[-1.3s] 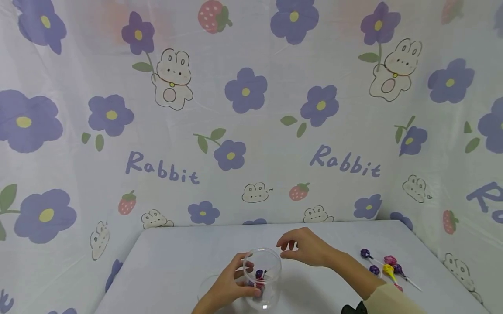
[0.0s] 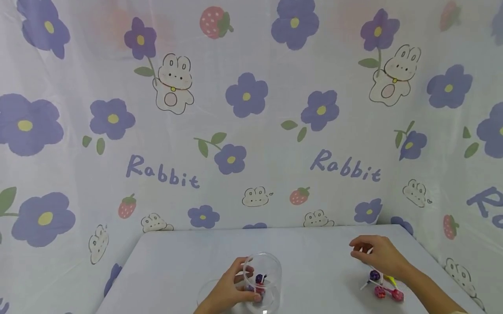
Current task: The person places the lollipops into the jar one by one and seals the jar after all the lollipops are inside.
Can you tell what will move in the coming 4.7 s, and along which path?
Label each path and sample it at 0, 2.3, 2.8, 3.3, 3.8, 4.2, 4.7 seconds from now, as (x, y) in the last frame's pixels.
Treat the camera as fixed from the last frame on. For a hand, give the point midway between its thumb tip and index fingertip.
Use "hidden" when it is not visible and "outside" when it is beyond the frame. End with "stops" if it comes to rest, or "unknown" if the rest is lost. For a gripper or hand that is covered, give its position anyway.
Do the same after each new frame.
purple lollipop: hidden (400, 272) (393, 261) (383, 251) (361, 246) (347, 244) (328, 246)
right hand: (344, 242) (405, 275) (400, 264) (389, 251) (370, 243) (355, 240) (337, 239)

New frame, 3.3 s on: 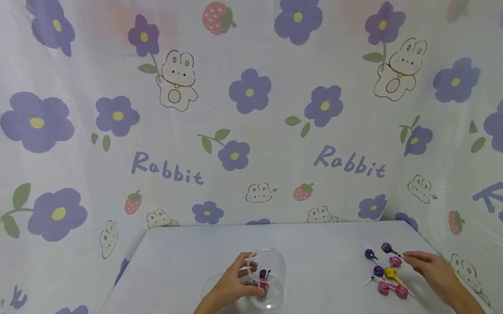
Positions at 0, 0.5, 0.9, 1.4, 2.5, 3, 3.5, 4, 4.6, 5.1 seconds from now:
purple lollipop: (387, 248) (365, 243) (351, 240) (331, 242) (287, 246) (273, 251) (263, 264) (259, 274) (256, 282) (261, 285)
right hand: (393, 248) (374, 239) (359, 236) (340, 235) (301, 236) (288, 239) (278, 247) (270, 254) (260, 264) (266, 259)

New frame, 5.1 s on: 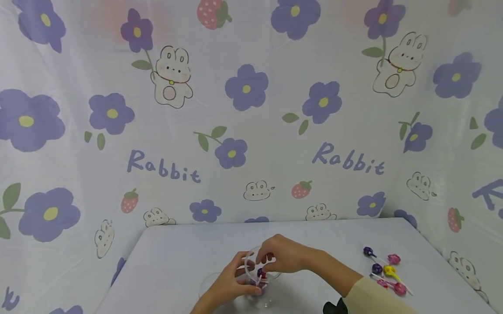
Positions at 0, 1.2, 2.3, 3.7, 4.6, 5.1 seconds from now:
right hand: (263, 258) (289, 249) (334, 245) (395, 273) unknown

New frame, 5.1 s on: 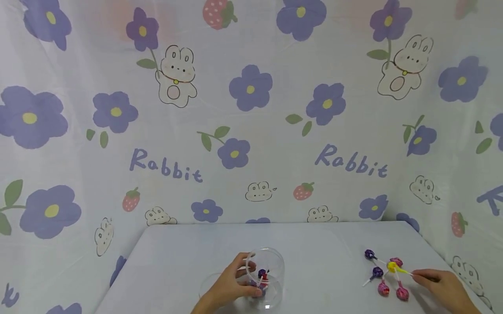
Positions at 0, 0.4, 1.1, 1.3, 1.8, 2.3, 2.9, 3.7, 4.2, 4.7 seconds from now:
yellow lollipop: hidden (384, 256) (343, 242) (336, 242) (324, 240) (311, 242) (285, 253) (266, 271) (273, 287) (273, 287)

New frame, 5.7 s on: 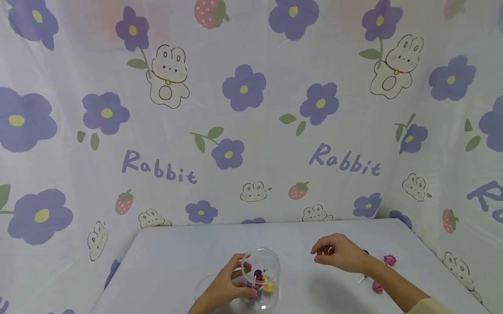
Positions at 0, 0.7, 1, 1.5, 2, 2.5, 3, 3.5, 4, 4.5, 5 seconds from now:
pink lollipop: (396, 289) (396, 289) (396, 289) (396, 289) (396, 289) (384, 277) (371, 264) (350, 255) (329, 250) (298, 251) (271, 253)
right hand: (311, 247) (356, 244) (369, 245) (377, 252) (378, 260) (379, 258) (374, 250) (355, 243) (336, 238) (309, 237) (284, 237)

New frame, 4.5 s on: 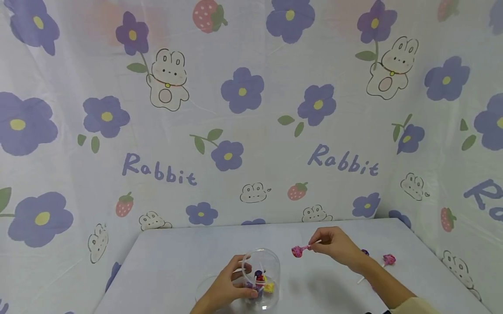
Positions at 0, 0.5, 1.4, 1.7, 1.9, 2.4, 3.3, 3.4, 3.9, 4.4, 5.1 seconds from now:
pink lollipop: (298, 251) (271, 253) (252, 264) (251, 278) stops
right hand: (308, 237) (283, 238) (264, 245) (258, 245) (258, 244) (264, 246) (303, 240) (308, 239) (336, 239) (364, 245) (371, 262)

